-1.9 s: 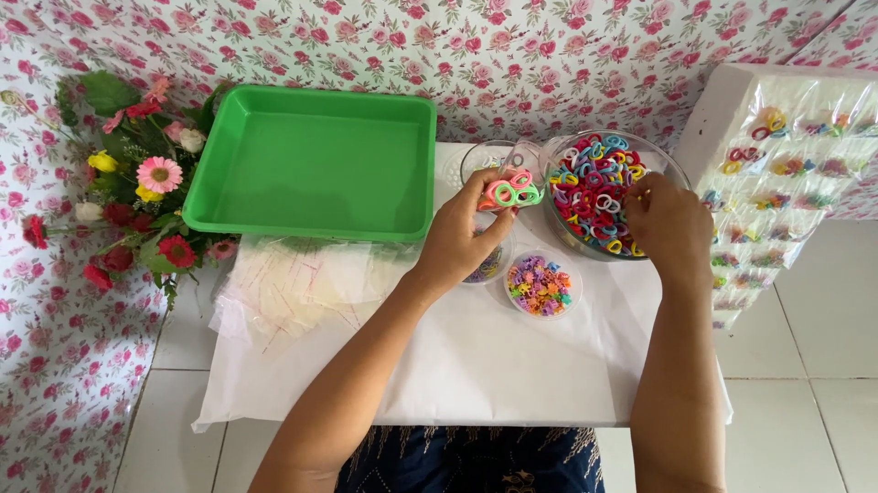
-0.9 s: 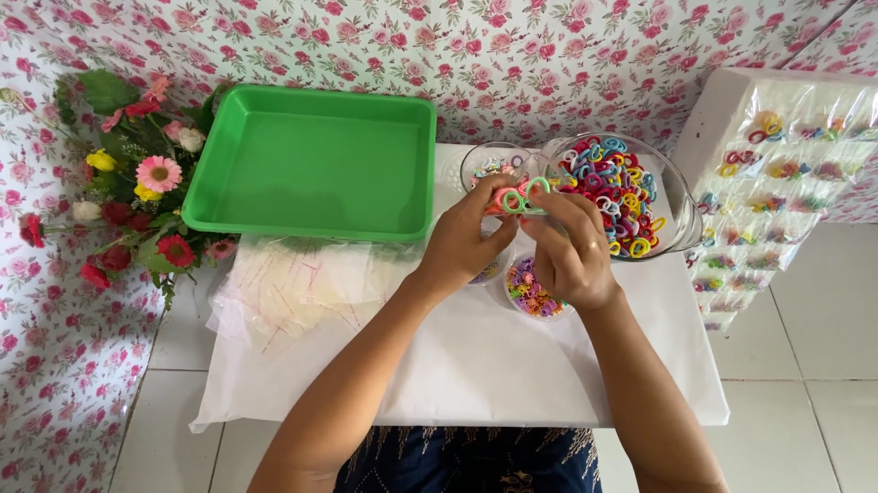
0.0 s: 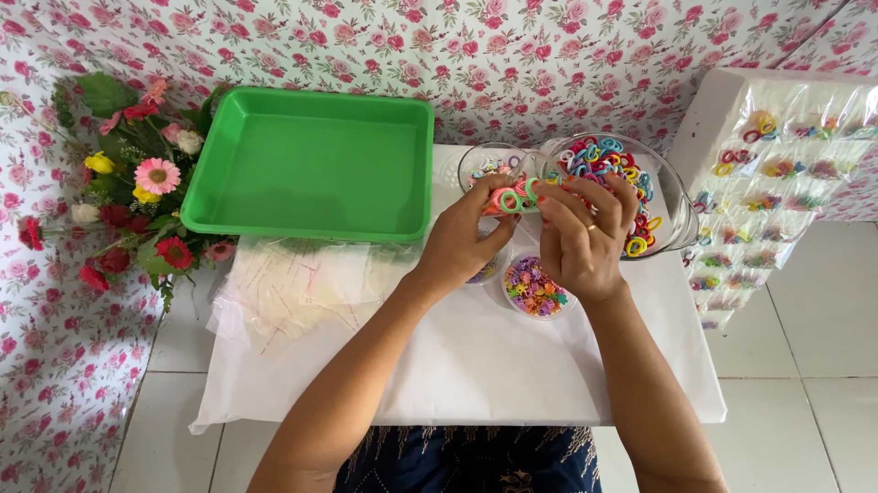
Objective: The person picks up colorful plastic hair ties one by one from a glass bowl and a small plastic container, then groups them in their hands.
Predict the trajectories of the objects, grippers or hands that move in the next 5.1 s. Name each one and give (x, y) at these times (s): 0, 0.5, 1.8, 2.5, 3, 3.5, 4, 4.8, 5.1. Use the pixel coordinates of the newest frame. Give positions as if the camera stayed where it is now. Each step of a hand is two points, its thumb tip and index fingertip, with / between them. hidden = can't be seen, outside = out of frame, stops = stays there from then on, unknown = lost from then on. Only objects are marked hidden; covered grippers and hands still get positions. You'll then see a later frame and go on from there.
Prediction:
light green hair tie: (532, 189) (514, 179) stops
right hand: (555, 213)/(538, 198) (633, 176)/(612, 168) (604, 210)/(619, 177) (622, 173)/(622, 160) (576, 239)/(617, 186) (610, 215)/(611, 169) (610, 191)/(596, 174) (597, 186)/(594, 181) (590, 185)/(584, 176)

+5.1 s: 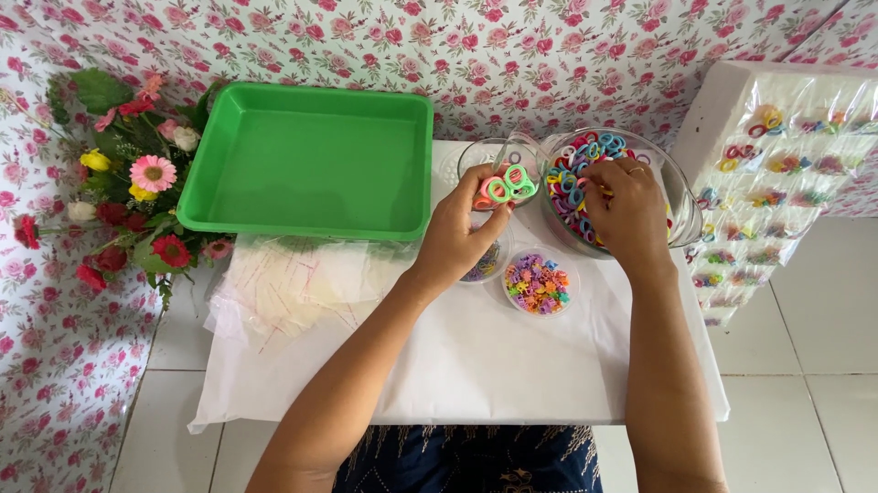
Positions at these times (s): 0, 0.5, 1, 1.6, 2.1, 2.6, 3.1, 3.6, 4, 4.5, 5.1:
pink hair tie: hidden hidden hidden (527, 181) (513, 194) stops
right hand: (592, 181)/(587, 172) (590, 184)/(586, 180) (609, 172)/(593, 169) (517, 243)/(529, 186) (529, 253)/(534, 186) (703, 152)/(676, 142) (566, 201)/(600, 173) (628, 180)/(643, 159) (566, 212)/(587, 162) (575, 220)/(588, 171) (615, 180)/(628, 141)

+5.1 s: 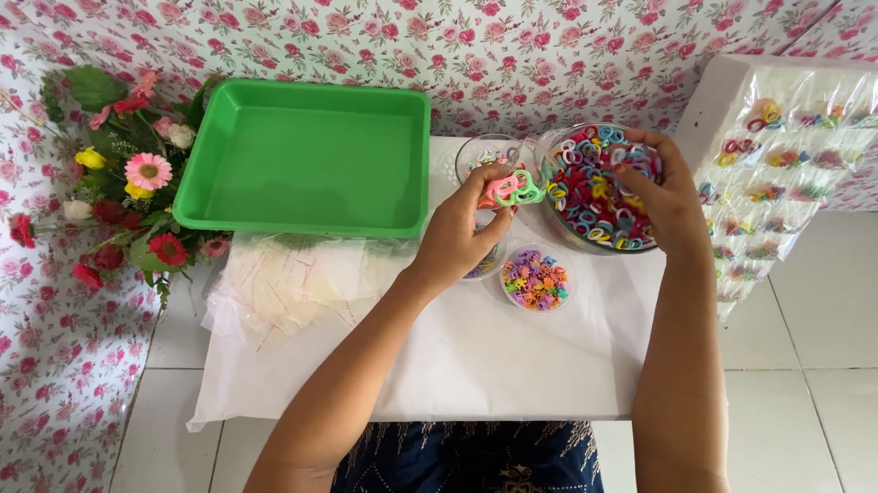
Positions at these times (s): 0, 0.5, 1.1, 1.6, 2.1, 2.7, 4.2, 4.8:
right hand: (613, 175)/(626, 135) (650, 161)/(645, 149) (595, 240)/(625, 180) (611, 222)/(626, 176) (605, 192)/(624, 152) (653, 164)/(641, 151) (580, 163)/(601, 130) (547, 202)/(568, 153)

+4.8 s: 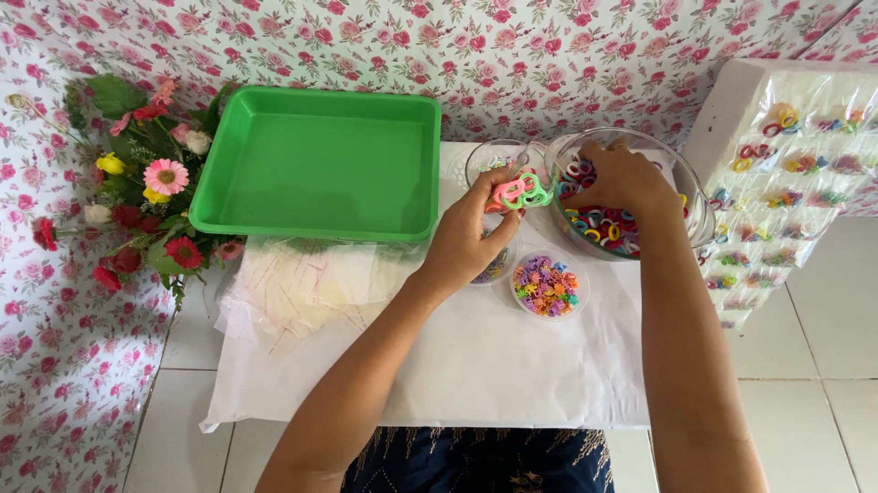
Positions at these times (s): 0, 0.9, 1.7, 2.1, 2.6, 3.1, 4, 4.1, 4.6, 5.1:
pink hair tie: hidden hidden hidden hidden hidden hidden hidden (609, 188) (633, 151) (568, 164)
right hand: (558, 206)/(578, 157) (581, 186)/(589, 152) (630, 194)/(620, 172) (649, 167)/(632, 163) (576, 199)/(574, 170) (597, 179)/(602, 169) (612, 198)/(604, 190) (617, 188)/(608, 186) (646, 151)/(637, 150) (593, 181)/(566, 175)

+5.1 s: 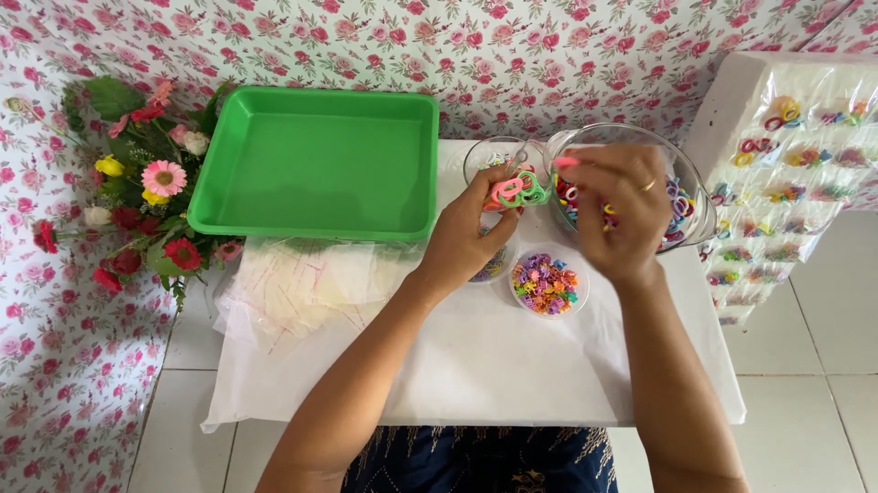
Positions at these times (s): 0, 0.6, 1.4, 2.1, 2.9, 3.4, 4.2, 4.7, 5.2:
pink hair tie: (565, 162) (518, 192) (515, 190) hidden hidden hidden hidden hidden hidden
right hand: (590, 179)/(563, 173) (537, 215)/(530, 186) (650, 170)/(665, 190) (651, 283)/(692, 294) (686, 284)/(698, 295) (642, 241)/(656, 180) (679, 174)/(677, 154) (631, 207)/(644, 162) (635, 204)/(638, 174)

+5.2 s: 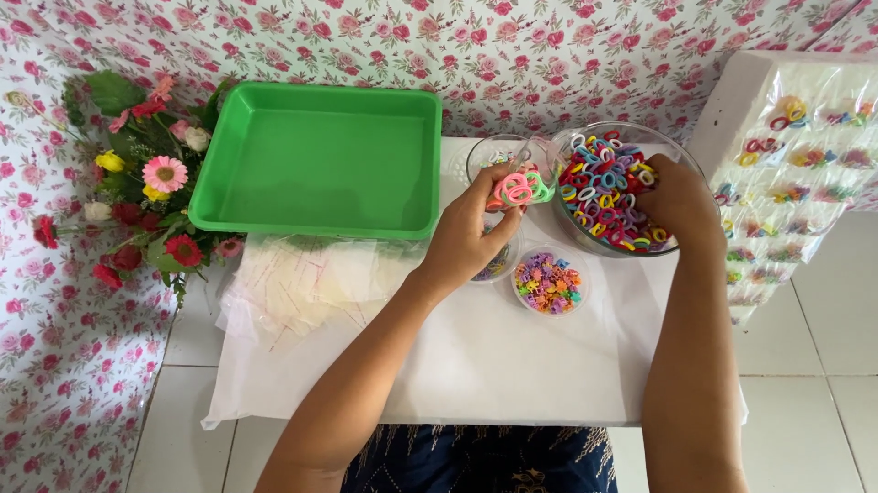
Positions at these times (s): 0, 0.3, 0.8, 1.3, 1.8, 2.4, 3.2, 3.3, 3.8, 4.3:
pink hair tie: hidden hidden hidden hidden hidden (654, 175) (541, 172) (541, 178) (542, 190) (544, 190)
right hand: (639, 201)/(643, 171) (637, 177)/(658, 156) (648, 167)/(638, 144) (662, 183)/(653, 185) (649, 199)/(636, 190) (661, 175)/(653, 168) (558, 190)/(544, 177) (552, 198)/(544, 181) (675, 198)/(637, 162) (667, 138)/(641, 160)

